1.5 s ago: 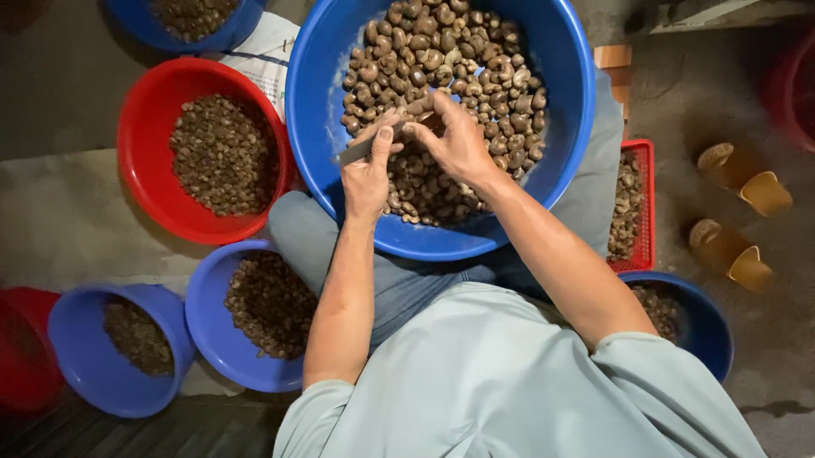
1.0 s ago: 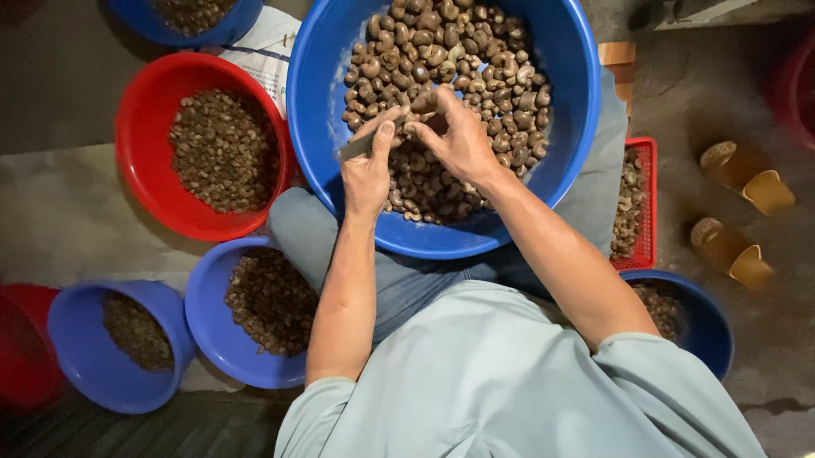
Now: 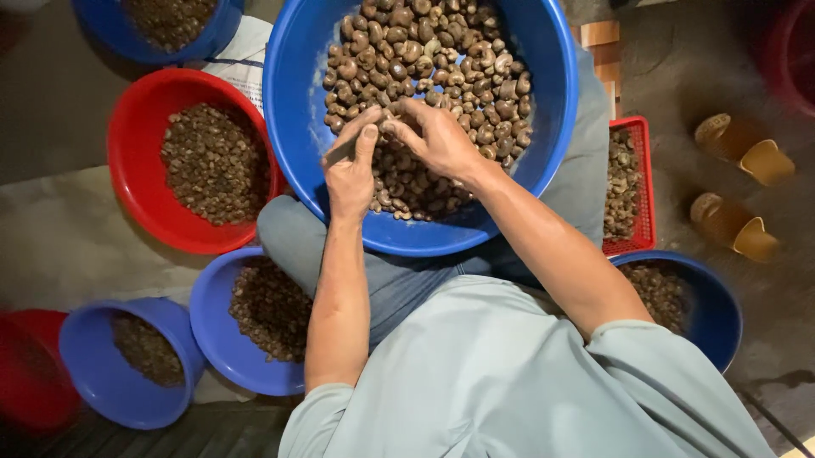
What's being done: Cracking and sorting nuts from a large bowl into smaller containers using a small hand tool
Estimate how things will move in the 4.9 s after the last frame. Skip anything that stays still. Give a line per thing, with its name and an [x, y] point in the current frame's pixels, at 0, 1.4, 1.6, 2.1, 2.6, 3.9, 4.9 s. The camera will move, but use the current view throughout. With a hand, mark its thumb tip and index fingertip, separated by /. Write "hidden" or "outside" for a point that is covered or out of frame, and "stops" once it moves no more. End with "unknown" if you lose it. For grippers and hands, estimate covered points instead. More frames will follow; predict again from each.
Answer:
small flat metal knife: [350, 145] [346, 141] [340, 143] [354, 147] [359, 145] [359, 144] [373, 143]
brown cashew nut: [388, 120] [399, 116] [483, 82] hidden hidden hidden hidden
left hand: [368, 126]/[375, 111] [365, 127]/[372, 112] [360, 127]/[371, 113] [376, 127]/[383, 114] [380, 128]/[387, 118] [388, 124]/[393, 117] [397, 127]/[400, 117]
right hand: [387, 123]/[385, 109] [397, 113]/[390, 102] [480, 86]/[476, 70] [658, 246]/[668, 243] [610, 134]/[605, 108] [411, 127]/[400, 99] [414, 125]/[405, 91]

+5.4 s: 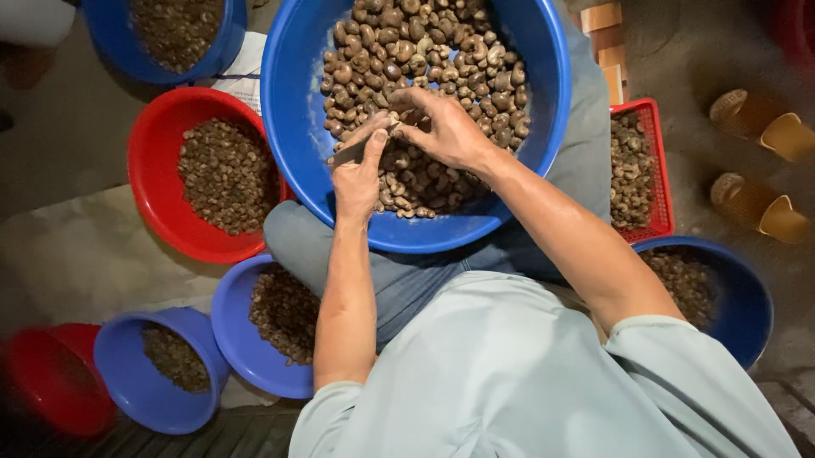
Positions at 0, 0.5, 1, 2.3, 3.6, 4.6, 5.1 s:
small flat metal knife: [358, 149] [358, 149] [361, 149] [357, 153] [375, 151] [355, 153] [349, 157]
left hand: [380, 130]/[385, 118] [383, 130]/[387, 119] [385, 130]/[389, 120] [380, 131]/[389, 126] [400, 134]/[403, 126] [376, 127]/[379, 119] [377, 137]/[380, 125]
right hand: [397, 126]/[389, 96] [398, 128]/[391, 104] [392, 135]/[392, 112] [678, 176]/[679, 173] [449, 127]/[440, 104] [394, 127]/[386, 106] [391, 126]/[393, 106]

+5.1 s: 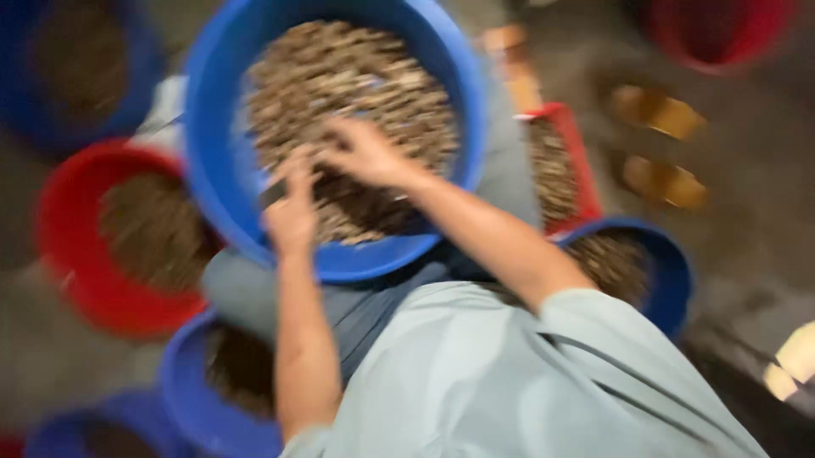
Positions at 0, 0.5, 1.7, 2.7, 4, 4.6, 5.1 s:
small flat metal knife: [278, 191] [305, 181] [277, 189] [277, 186] [278, 188] [301, 185] [300, 185]
brown cashew nut: [316, 151] [324, 153] [315, 150] [316, 160] [548, 101] hidden hidden
left hand: [303, 168]/[305, 156] [317, 161]/[312, 149] [288, 168]/[292, 152] [296, 162]/[302, 152] [297, 169]/[302, 154] [317, 166]/[323, 155] [316, 169]/[319, 160]
right hand: [317, 155]/[316, 135] [318, 149]/[310, 141] [320, 153]/[306, 138] [316, 167]/[312, 143] [540, 114]/[543, 99] [618, 231]/[633, 221] [414, 112]/[406, 102]

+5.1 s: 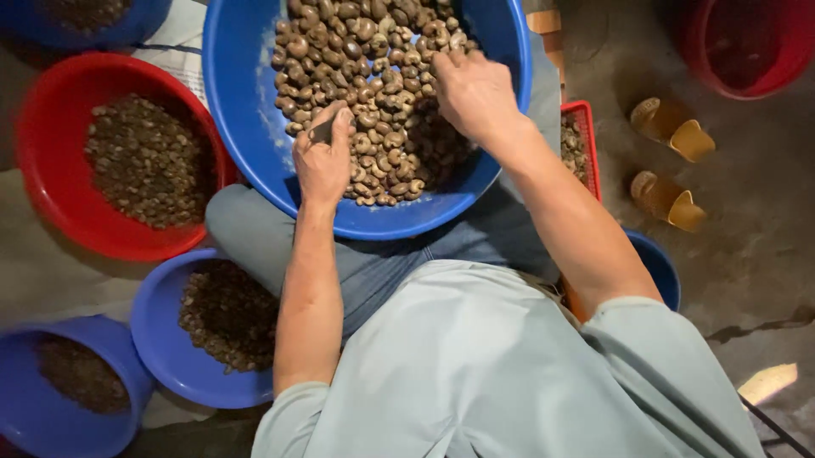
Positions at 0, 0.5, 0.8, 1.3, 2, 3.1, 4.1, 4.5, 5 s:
small flat metal knife: [323, 130] [329, 132] [304, 131] [312, 127] [311, 129] [296, 129] stops
brown cashew nut: hidden hidden [358, 84] [353, 95] [349, 102] [346, 99] [349, 97] [353, 96] [349, 103]
left hand: [344, 115]/[346, 108] [349, 115]/[350, 109] [326, 103]/[334, 90] [337, 105]/[343, 95] [334, 105]/[342, 94] [324, 104]/[335, 90] [332, 105]/[336, 94] [330, 104]/[335, 91] [325, 102]/[334, 92]
right hand: [449, 78]/[445, 65] [438, 95]/[438, 83] [360, 89]/[357, 64] [350, 104]/[347, 77] [345, 112]/[339, 78] [351, 113]/[346, 82] [353, 109]/[344, 78] [348, 110]/[342, 73] [352, 112]/[351, 85]

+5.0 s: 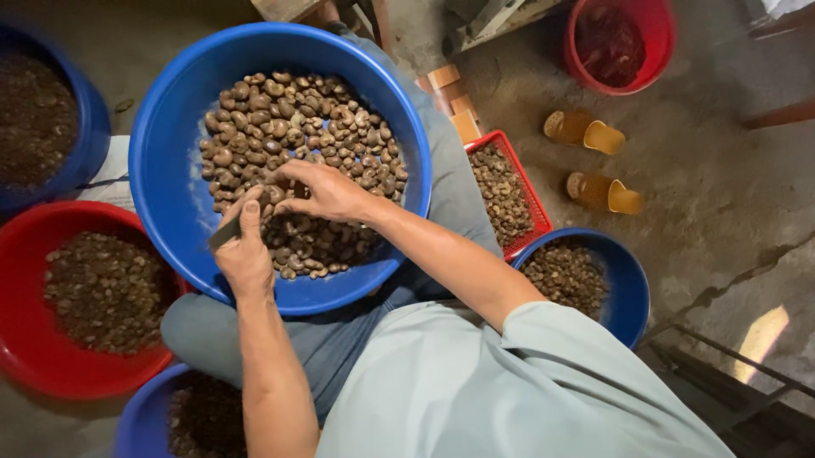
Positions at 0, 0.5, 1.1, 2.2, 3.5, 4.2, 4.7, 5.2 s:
small flat metal knife: [232, 228] [235, 228] [233, 229] [262, 222] [244, 221] stops
brown cashew nut: hidden hidden hidden hidden [301, 176] [286, 189] stops
left hand: [250, 200]/[257, 189] [253, 199]/[260, 186] [248, 200]/[257, 188] [279, 204]/[278, 191] [262, 198]/[270, 184] [269, 197]/[279, 186] [265, 197]/[274, 185] [258, 197]/[262, 180]
right hand: [278, 201]/[271, 178] [275, 203]/[269, 185] [275, 201]/[264, 183] [558, 253]/[559, 246] [311, 174]/[310, 170] [293, 197]/[278, 171] [290, 193]/[278, 172] [291, 189]/[277, 169]

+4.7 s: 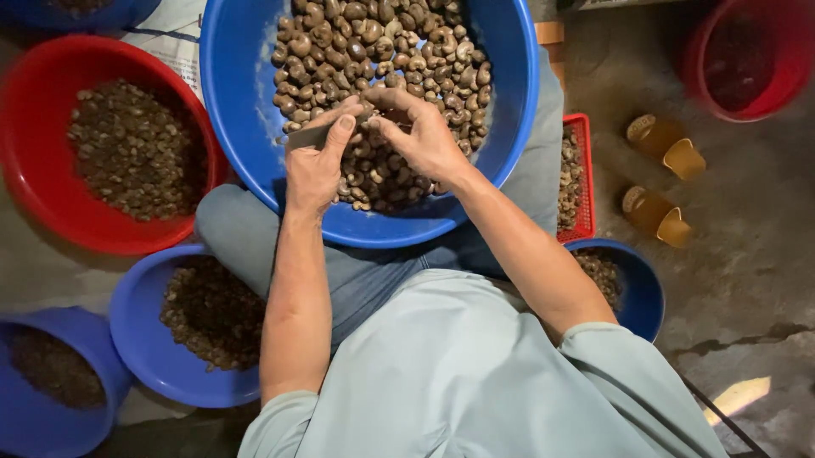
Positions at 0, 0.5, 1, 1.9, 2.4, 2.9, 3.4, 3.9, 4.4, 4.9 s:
brown cashew nut: [367, 114] [365, 108] [371, 109] [377, 116] [371, 119] [370, 120] [372, 113] [370, 115] [471, 110] hidden
left hand: [348, 116]/[359, 105] [339, 113]/[348, 96] [354, 119]/[361, 107] [365, 116]/[366, 107] [356, 114]/[361, 106] [354, 115]/[360, 106] [349, 115]/[359, 105] [344, 112]/[352, 99] [335, 112]/[341, 104] [347, 122]/[355, 112]
right hand: [370, 120]/[365, 91] [374, 116]/[366, 88] [376, 117]/[372, 90] [375, 125]/[374, 96] [376, 125]/[372, 98] [375, 126]/[374, 100] [374, 116]/[372, 86] [371, 119]/[372, 90] [466, 122]/[482, 94] [591, 265]/[605, 264]

